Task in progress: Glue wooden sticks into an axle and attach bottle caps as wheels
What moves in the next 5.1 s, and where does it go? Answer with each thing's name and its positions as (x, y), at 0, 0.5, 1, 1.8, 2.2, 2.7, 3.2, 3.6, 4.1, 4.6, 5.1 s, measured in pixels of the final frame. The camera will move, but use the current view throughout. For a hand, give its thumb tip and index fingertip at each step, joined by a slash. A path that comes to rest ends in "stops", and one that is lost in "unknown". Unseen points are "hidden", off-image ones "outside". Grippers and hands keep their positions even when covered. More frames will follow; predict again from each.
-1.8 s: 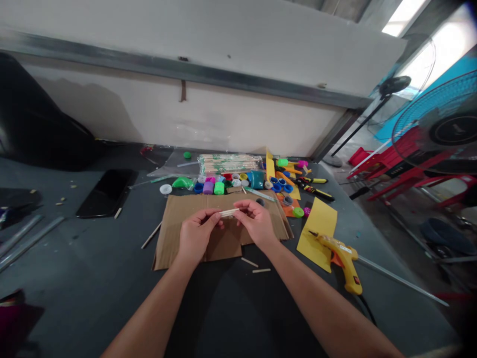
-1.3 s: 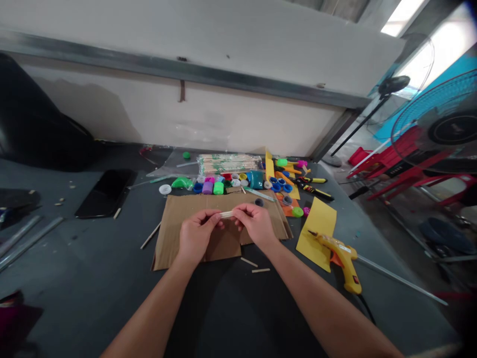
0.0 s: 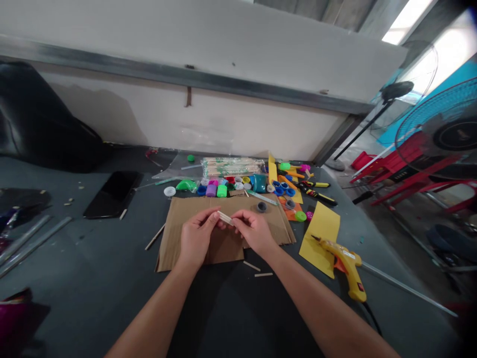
bundle of short wooden sticks: (225, 218) (219, 213) (230, 216) (238, 222) (252, 223) (272, 223) (227, 209) stops
yellow hot glue gun: (345, 261) (345, 261) (345, 261) (345, 261) (339, 249) (365, 249) (260, 209) (266, 211) (252, 222) stops
left hand: (220, 213)/(221, 208) (226, 219)/(228, 219) (223, 213)/(226, 214) (233, 220)/(231, 218) unknown
right hand: (232, 220)/(229, 221) (235, 216)/(233, 222) (236, 215)/(241, 221) (341, 228)/(339, 233) (346, 271)/(351, 271) (365, 263)/(347, 257) (252, 217)/(250, 214) (257, 219)/(254, 219) (242, 230)/(242, 235) (242, 233)/(240, 236) (243, 231)/(241, 231)

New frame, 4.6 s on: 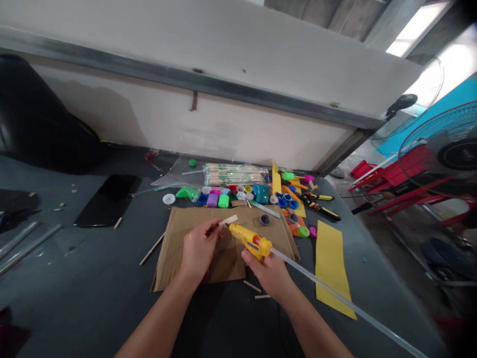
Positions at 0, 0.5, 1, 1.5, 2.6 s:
yellow hot glue gun: (252, 242) (255, 241) (257, 239) (256, 240) (267, 234)
right hand: (245, 251)/(242, 253) (246, 249)/(244, 248) (249, 247)/(246, 249) (248, 248)/(245, 245) (256, 239)/(256, 247)

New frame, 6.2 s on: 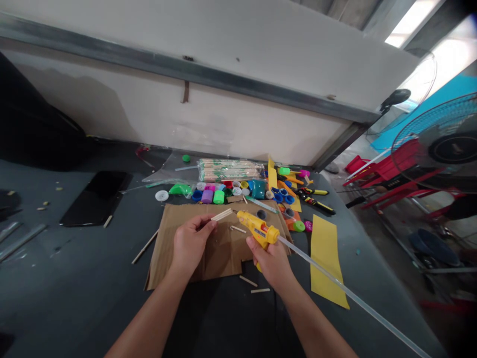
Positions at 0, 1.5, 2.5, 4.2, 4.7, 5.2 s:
yellow hot glue gun: hidden (259, 230) (288, 222) (377, 267) (351, 260) (346, 266)
yellow paper sheet: (326, 260) (326, 260) (326, 260) (370, 267) (336, 260) (336, 260)

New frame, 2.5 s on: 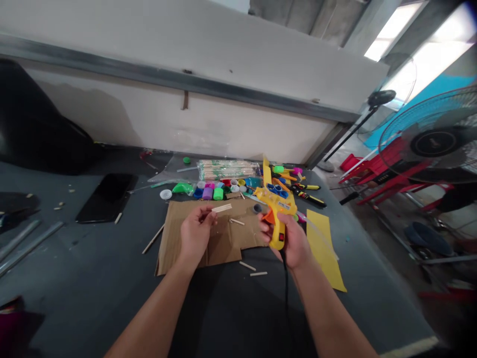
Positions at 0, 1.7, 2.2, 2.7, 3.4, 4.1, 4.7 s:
yellow hot glue gun: (277, 205) (359, 247) (336, 242) (333, 249) (319, 245) stops
yellow paper sheet: (323, 249) (355, 249) (322, 243) stops
bright green bottle cap: (218, 194) (218, 194) (218, 194) (218, 194) (218, 194) (218, 193) (243, 181)
right hand: (276, 213)/(269, 211) (356, 254)/(362, 270) (334, 246)/(332, 252) (332, 256)/(335, 261) (324, 247)/(331, 252) (220, 195)/(217, 187) (244, 186)/(247, 171)

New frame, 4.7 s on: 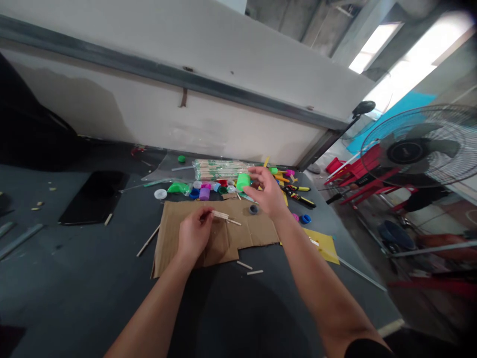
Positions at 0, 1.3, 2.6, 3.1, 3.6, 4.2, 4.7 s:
bundle of short wooden sticks: (220, 215) (222, 210) (221, 210) (221, 210) (221, 210) (221, 210) (231, 217)
bright green bottle cap: (243, 183) (222, 239) stops
short thin wooden stick: (234, 222) (233, 222) (243, 231) (243, 230) (242, 232) (231, 228) hidden
left hand: (212, 213)/(214, 210) (216, 213)/(214, 211) (216, 213)/(214, 212) (215, 213)/(214, 211) (215, 213)/(213, 212) (215, 213)/(213, 212) (223, 216)/(223, 214)
right hand: (244, 188)/(247, 173) (240, 224)/(237, 225) (250, 236)/(248, 239) (253, 232)/(251, 234) (248, 238)/(246, 240) (238, 232)/(235, 234) (238, 222)/(237, 212)

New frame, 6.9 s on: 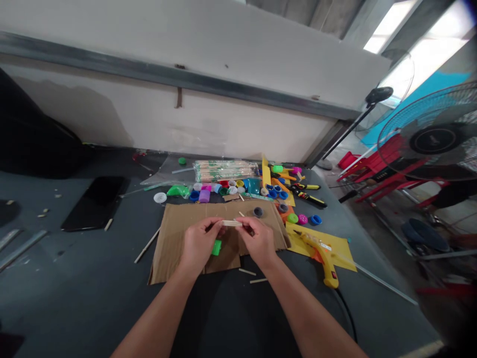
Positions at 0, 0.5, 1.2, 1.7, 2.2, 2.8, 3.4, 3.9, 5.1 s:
bright green bottle cap: (216, 248) (216, 248) (221, 232) stops
left hand: (222, 221)/(225, 221) (195, 214)/(198, 204) (218, 238)/(222, 224) stops
right hand: (239, 227)/(235, 220) (232, 231)/(232, 231) (242, 226)/(238, 221) (239, 233)/(235, 225) (239, 234)/(235, 226) (235, 236)/(232, 228) stops

